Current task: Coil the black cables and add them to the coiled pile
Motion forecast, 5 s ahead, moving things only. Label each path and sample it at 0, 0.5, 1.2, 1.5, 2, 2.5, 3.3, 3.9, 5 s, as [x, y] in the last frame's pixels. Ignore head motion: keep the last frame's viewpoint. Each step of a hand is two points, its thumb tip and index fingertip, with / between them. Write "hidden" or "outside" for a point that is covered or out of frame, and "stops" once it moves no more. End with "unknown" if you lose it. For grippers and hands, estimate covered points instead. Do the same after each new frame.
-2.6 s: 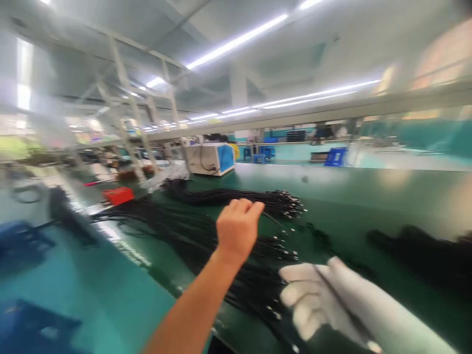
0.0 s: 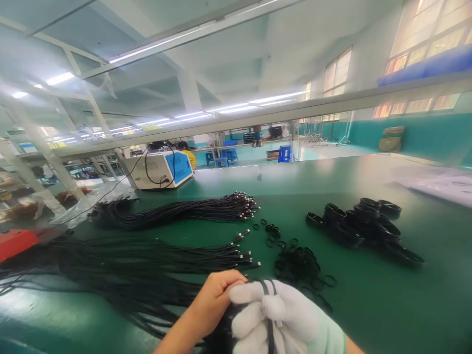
black cable: [269, 320] [262, 324] [273, 284] [260, 325] [261, 314] [269, 284] [259, 339] [251, 308] [266, 344]
left hand: [242, 284]/[248, 297] [251, 313]/[247, 317] [245, 311]/[249, 320] [248, 315]/[245, 318] [237, 293]/[244, 304] [246, 319]/[252, 330] [251, 311]/[248, 311] [242, 308]/[250, 298] [257, 327]/[276, 311]
right hand: [271, 308]/[244, 299] [257, 314]/[245, 309] [270, 267]/[260, 260] [249, 321]/[244, 327] [257, 297]/[246, 289] [263, 265]/[253, 257] [251, 323]/[235, 336] [247, 328]/[233, 347] outside

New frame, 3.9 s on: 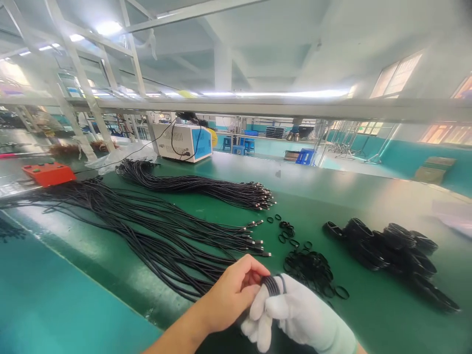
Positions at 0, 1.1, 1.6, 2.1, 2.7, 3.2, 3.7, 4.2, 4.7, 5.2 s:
black cable: [272, 288] [292, 324] [289, 316] [278, 302] [279, 291] [272, 291] [278, 285] [273, 294] [334, 249] [338, 250]
left hand: [260, 286]/[268, 279] [282, 307]/[304, 299] [273, 296]/[295, 299] [266, 284]/[284, 292] [269, 279]/[270, 267] [264, 277]/[264, 276] [272, 312]/[272, 311] [257, 278]/[266, 278] [271, 247]/[273, 247] [296, 251]/[295, 253]
right hand: [270, 304]/[254, 316] [288, 353]/[265, 338] unknown

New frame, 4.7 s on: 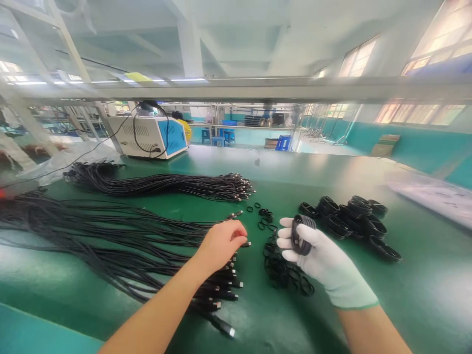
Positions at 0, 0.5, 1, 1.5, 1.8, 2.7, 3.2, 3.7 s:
black cable: [302, 234] [306, 233] [280, 246] [279, 255] [268, 259] [284, 264] [277, 259] [258, 254]
small black elastic band: hidden hidden [263, 249] [261, 274] [255, 269] [264, 264] [273, 258] hidden
left hand: [246, 241]/[248, 241] [271, 239]/[270, 241] [264, 246]/[259, 255] [240, 288]/[244, 294] [250, 294]/[259, 247] [249, 266]/[248, 257] [257, 247]/[263, 236] [256, 240]/[253, 232]
right hand: [294, 228]/[283, 225] [301, 224]/[291, 221] [273, 246]/[264, 240] [273, 281]/[259, 256] [260, 281]/[248, 248] [288, 292]/[272, 260] [272, 284]/[258, 253] [249, 263]/[248, 240]

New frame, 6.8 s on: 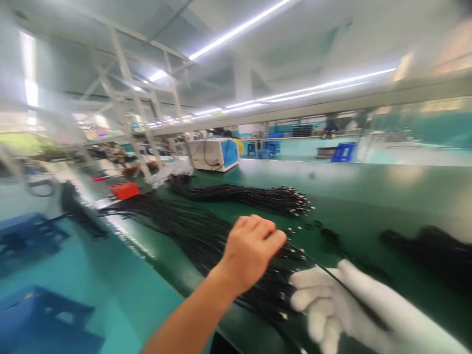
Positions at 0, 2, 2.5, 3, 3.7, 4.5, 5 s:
black cable: [339, 283] [369, 301] [360, 299] [354, 297] [332, 314] [324, 336] [328, 281]
right hand: [335, 264]/[302, 285] [366, 275]/[328, 268] unknown

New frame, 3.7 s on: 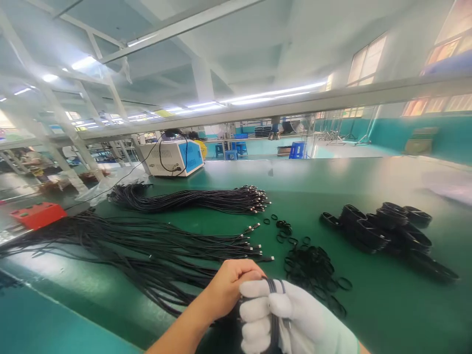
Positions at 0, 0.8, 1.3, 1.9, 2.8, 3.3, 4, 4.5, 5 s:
black cable: [274, 317] [266, 346] [275, 280] [261, 316] [264, 341] [259, 308] [273, 343] [275, 351] [272, 330]
left hand: [256, 273]/[263, 283] [254, 318]/[251, 309] [239, 288]/[248, 293] [260, 310]/[247, 304] [259, 308]/[257, 300] [249, 317]/[252, 303] [254, 327]/[268, 317] [264, 340]/[281, 332] [255, 316]/[277, 314]
right hand: [280, 306]/[267, 296] [258, 337]/[239, 336] [276, 259]/[264, 248] [253, 295]/[245, 298] [263, 324]/[244, 332] [257, 336]/outside outside unknown

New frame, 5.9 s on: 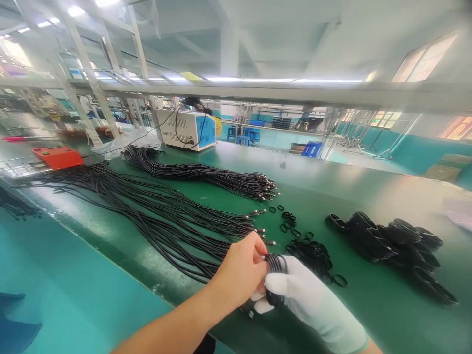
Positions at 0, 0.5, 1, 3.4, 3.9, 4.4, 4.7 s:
black cable: [275, 275] [276, 272] [281, 267] [306, 256] [282, 265] [305, 270] [314, 263]
small black elastic band: hidden hidden hidden [292, 269] [286, 287] [289, 284] [297, 259]
left hand: [268, 264]/[265, 258] [263, 260]/[266, 257] [269, 275]/[270, 271] unknown
right hand: [267, 282]/[259, 287] [265, 275]/[257, 274] [274, 264]/[265, 269] [301, 283]/[290, 259] [268, 280]/[270, 238] [295, 296]/[284, 261] [320, 290]/[295, 256]

